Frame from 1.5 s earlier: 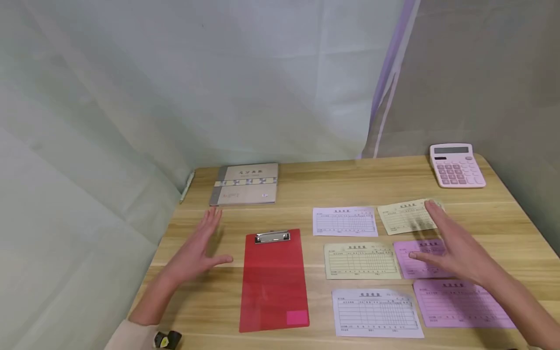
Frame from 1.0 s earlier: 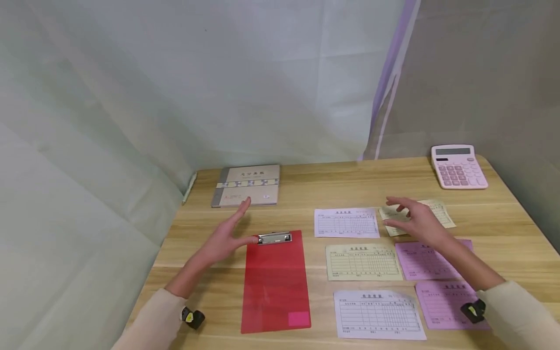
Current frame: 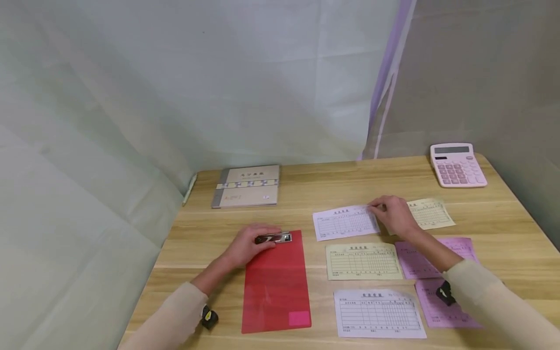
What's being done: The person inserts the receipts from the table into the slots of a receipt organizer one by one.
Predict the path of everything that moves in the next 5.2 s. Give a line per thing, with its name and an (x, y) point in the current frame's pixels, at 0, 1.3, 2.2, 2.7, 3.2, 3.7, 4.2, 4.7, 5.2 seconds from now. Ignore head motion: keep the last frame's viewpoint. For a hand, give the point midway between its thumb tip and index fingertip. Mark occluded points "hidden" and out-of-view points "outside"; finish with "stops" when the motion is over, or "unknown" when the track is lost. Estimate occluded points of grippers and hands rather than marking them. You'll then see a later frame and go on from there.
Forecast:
white paper receipt: (346, 223) (293, 255) (281, 268) (276, 267) (275, 261) (275, 257) stops
right hand: (360, 209) (307, 235) (289, 246) (287, 245) stops

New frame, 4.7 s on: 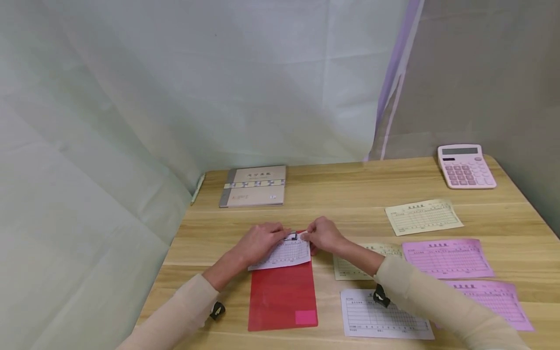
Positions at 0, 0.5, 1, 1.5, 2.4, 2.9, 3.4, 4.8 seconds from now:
right hand: (294, 241) (294, 241) (295, 241) (295, 241) (306, 222) (349, 219) (382, 236) (373, 233)

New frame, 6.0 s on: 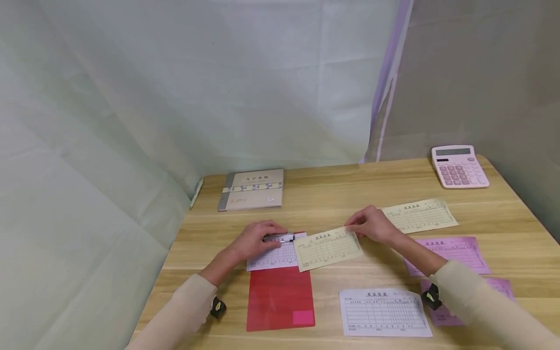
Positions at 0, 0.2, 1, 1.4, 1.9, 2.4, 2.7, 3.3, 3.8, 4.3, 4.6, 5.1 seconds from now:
yellow paper receipt: (328, 249) (324, 247) (286, 267) (283, 265) (281, 261) (280, 255) stops
right hand: (337, 228) (333, 227) (294, 241) (292, 241) (292, 240) (292, 239) (292, 239) (292, 240) (293, 234) (293, 242) (293, 242) (301, 239)

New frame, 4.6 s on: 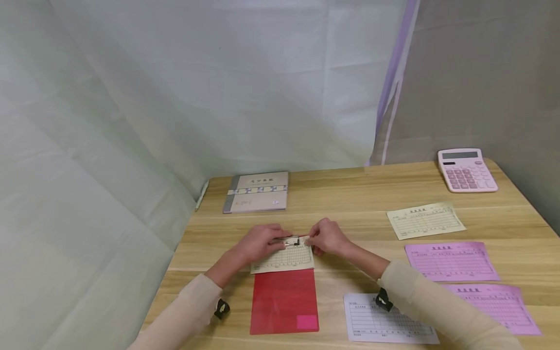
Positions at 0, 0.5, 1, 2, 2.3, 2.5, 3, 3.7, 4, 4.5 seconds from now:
white paper receipt: (389, 320) (389, 320) (389, 320) (389, 320) (389, 320) (389, 318) (374, 281) (363, 261) (364, 258) (357, 251)
right hand: (298, 245) (306, 242) (350, 217) (403, 284) (405, 299) (404, 299) (392, 263) (378, 242) (378, 240) (371, 234)

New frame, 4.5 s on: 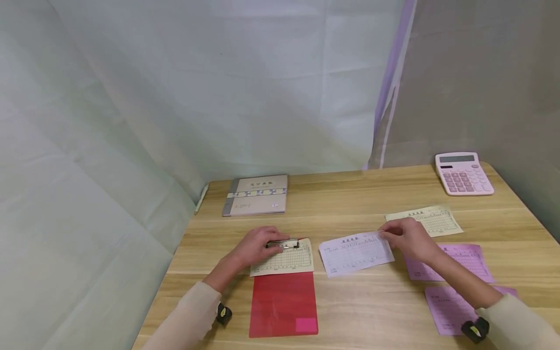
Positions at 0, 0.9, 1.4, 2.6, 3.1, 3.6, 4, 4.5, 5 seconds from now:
white paper receipt: (356, 253) (306, 263) (297, 268) (284, 266) (283, 261) stops
right hand: (370, 236) (316, 244) (307, 247) (298, 248) (298, 247) (297, 247) (298, 246) (295, 241) (297, 248)

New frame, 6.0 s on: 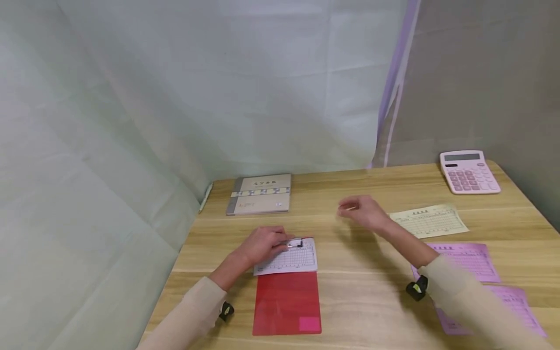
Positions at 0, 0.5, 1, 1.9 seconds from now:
right hand: (330, 209) (400, 182) (438, 195) (446, 202)

